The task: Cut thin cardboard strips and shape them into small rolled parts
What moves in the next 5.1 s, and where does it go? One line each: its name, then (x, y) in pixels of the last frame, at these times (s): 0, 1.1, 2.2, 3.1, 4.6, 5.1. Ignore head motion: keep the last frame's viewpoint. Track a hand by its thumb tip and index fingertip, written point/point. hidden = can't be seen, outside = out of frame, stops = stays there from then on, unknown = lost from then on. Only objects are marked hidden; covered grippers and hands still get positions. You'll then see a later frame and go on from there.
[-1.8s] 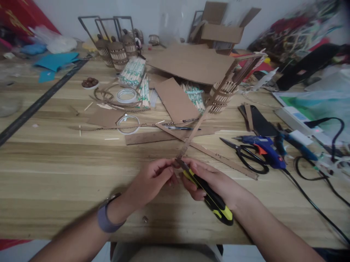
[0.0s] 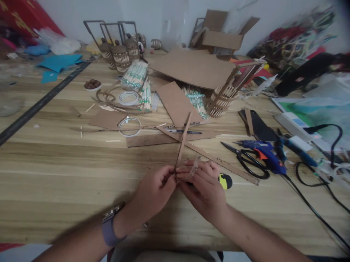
black and yellow utility knife: (205, 179) (205, 179) (205, 179) (203, 182) (205, 186) (204, 182)
left hand: (175, 175)/(183, 178) (172, 177)/(185, 174) (177, 173)/(184, 176) (172, 164)/(172, 176) (175, 171)/(179, 181) (173, 164)/(174, 172)
right hand: (181, 177)/(177, 180) (183, 174)/(177, 174) (186, 172)/(181, 171) (187, 179)/(179, 157) (187, 181)/(173, 165) (185, 181)/(184, 173)

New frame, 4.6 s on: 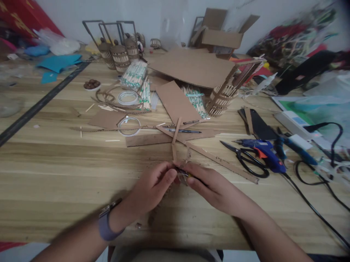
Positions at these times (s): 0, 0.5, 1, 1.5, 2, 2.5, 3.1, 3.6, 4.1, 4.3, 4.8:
thin cardboard strip: (175, 162) (171, 159) (177, 166) (178, 170) (178, 170) (176, 170) (177, 171) (174, 172) stops
left hand: (174, 170)/(178, 180) (172, 163)/(173, 171) (176, 175)/(178, 184) (177, 181)/(182, 185) (181, 179)/(180, 181) (173, 177)/(173, 188) (175, 177)/(176, 184) (175, 179)/(175, 185) (173, 184)/(175, 183) (174, 185)/(175, 184) (174, 185)/(177, 187)
right hand: (186, 180)/(172, 164) (184, 180)/(183, 172) (179, 179)/(179, 172) (183, 176)/(183, 179) (183, 175)/(183, 179) (183, 177)/(179, 181) (183, 175)/(181, 179) (182, 176)/(180, 182) (181, 178)/(179, 183) (181, 178)/(180, 185) (182, 175)/(183, 184)

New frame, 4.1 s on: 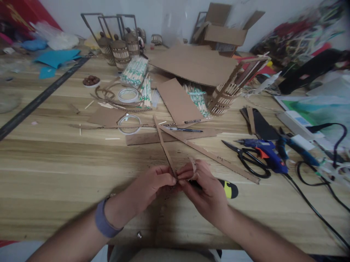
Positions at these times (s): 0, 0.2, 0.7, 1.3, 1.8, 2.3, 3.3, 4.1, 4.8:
thin cardboard strip: (174, 172) (174, 173) (174, 172) (177, 169) (177, 170) (177, 166) stops
left hand: (175, 184)/(176, 182) (175, 185)/(176, 184) (176, 185)/(178, 187) (177, 176)/(180, 184) (173, 179)/(179, 187) (180, 174)/(187, 173) (178, 173)/(187, 173) (175, 173)/(186, 170) (173, 172)/(182, 178)

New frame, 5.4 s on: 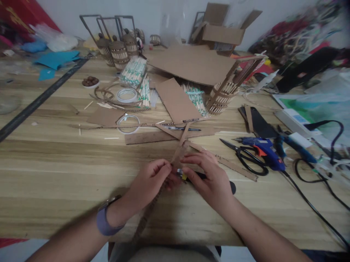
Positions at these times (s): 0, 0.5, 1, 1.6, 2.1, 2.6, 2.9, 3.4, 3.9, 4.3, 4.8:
thin cardboard strip: (171, 164) (163, 157) (171, 163) (174, 165) (176, 165) (172, 161) (178, 168) (179, 169) (177, 169) stops
left hand: (173, 165)/(175, 175) (164, 154)/(167, 166) (172, 161)/(169, 177) (173, 164)/(168, 180) (173, 169)/(175, 178) (170, 163)/(173, 170) (174, 172)/(178, 177) (179, 177)/(183, 178) (175, 176)/(176, 184) (181, 175)/(182, 177) (179, 175)/(187, 176)
right hand: (184, 167)/(183, 164) (189, 172)/(183, 161) (182, 178)/(175, 161) (181, 178)/(174, 166) (186, 178)/(176, 170) (184, 173)/(184, 168) (180, 176)/(182, 165) (183, 173)/(181, 177) (182, 172)/(180, 178) (183, 172)/(179, 175) (181, 174)/(176, 177)

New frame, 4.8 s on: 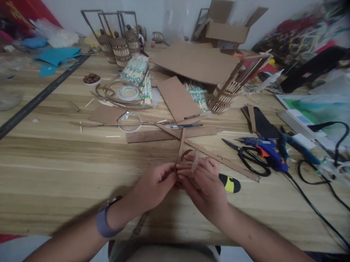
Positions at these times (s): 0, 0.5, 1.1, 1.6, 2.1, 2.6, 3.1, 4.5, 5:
thin cardboard strip: (177, 167) (178, 167) (176, 164) (175, 164) (175, 165) (175, 165) (177, 165) (172, 164) (170, 165)
left hand: (181, 174)/(189, 175) (181, 174)/(190, 174) (178, 170)/(188, 166) (174, 175)/(184, 168) (178, 169)/(185, 164) (172, 172)/(184, 167) (179, 171)/(184, 167) (176, 168)/(183, 169) (174, 171)/(179, 169)
right hand: (183, 174)/(178, 177) (185, 171)/(180, 174) (182, 174)/(176, 175) (183, 172)/(178, 172) (179, 173)/(176, 173) (182, 173)/(177, 174) (184, 171)/(181, 172) (182, 173)/(176, 170) (180, 175)/(172, 168)

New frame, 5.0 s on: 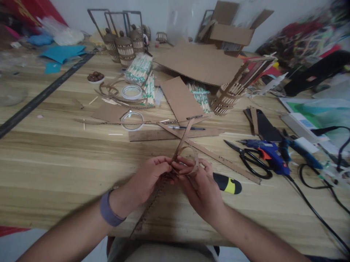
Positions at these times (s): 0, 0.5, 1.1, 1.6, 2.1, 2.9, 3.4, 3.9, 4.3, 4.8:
left hand: (175, 170)/(180, 169) (173, 173)/(179, 173) (173, 173)/(177, 174) (181, 170)/(186, 170) (177, 170)/(180, 165) (174, 178)/(181, 177) (178, 169)/(181, 174) (176, 171)/(179, 176) (178, 171)/(181, 180) (174, 170)/(174, 183)
right hand: (181, 174)/(174, 167) (183, 173)/(175, 168) (184, 172)/(177, 171) (188, 165)/(184, 166) (184, 171)/(178, 168) (188, 167)/(183, 167) (189, 166)/(182, 165) (186, 171)/(179, 169) (188, 166)/(183, 166) (187, 168)/(183, 170)

